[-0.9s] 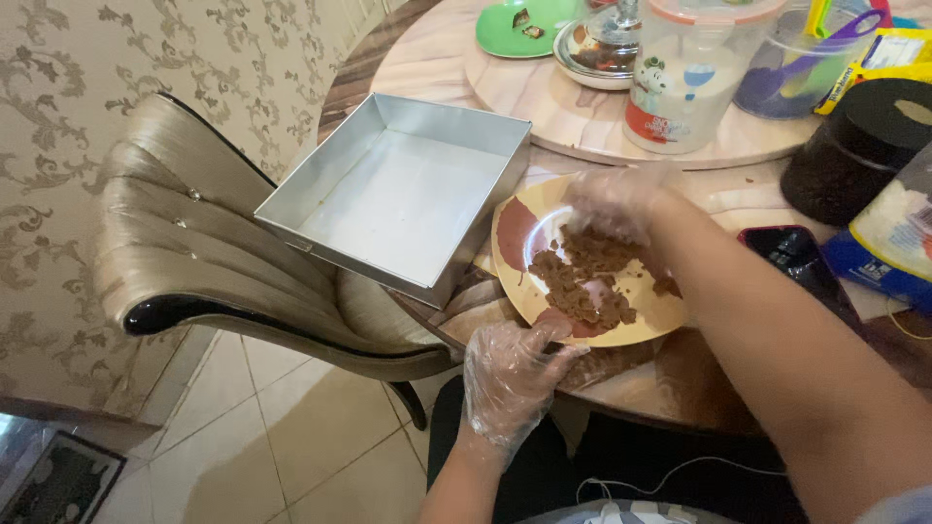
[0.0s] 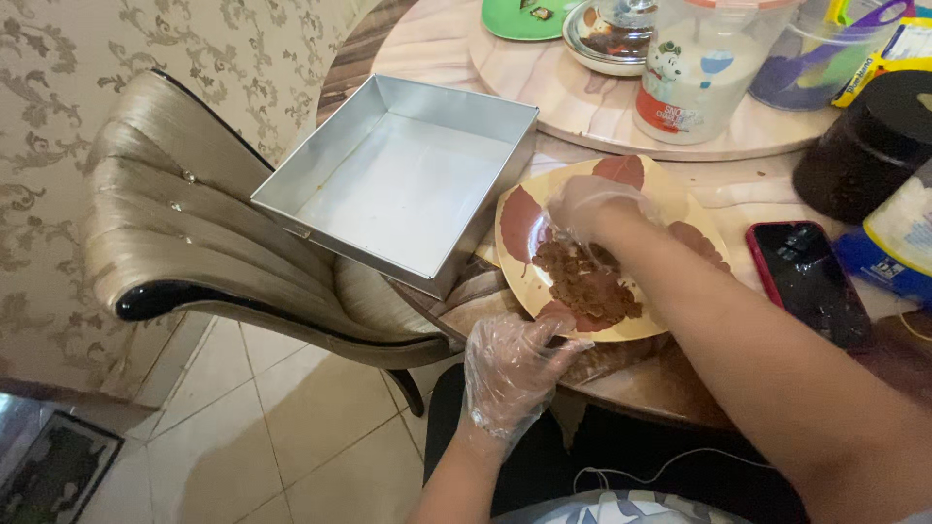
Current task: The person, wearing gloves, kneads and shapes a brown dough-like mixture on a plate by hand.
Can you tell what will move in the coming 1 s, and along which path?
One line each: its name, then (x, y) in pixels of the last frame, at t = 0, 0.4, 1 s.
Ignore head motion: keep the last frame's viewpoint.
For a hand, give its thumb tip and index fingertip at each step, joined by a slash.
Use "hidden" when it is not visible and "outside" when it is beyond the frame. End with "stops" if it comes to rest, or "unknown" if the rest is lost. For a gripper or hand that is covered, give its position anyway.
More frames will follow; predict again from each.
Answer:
right hand: (550, 203)/(575, 211) (534, 224)/(551, 231) (550, 224)/(569, 225)

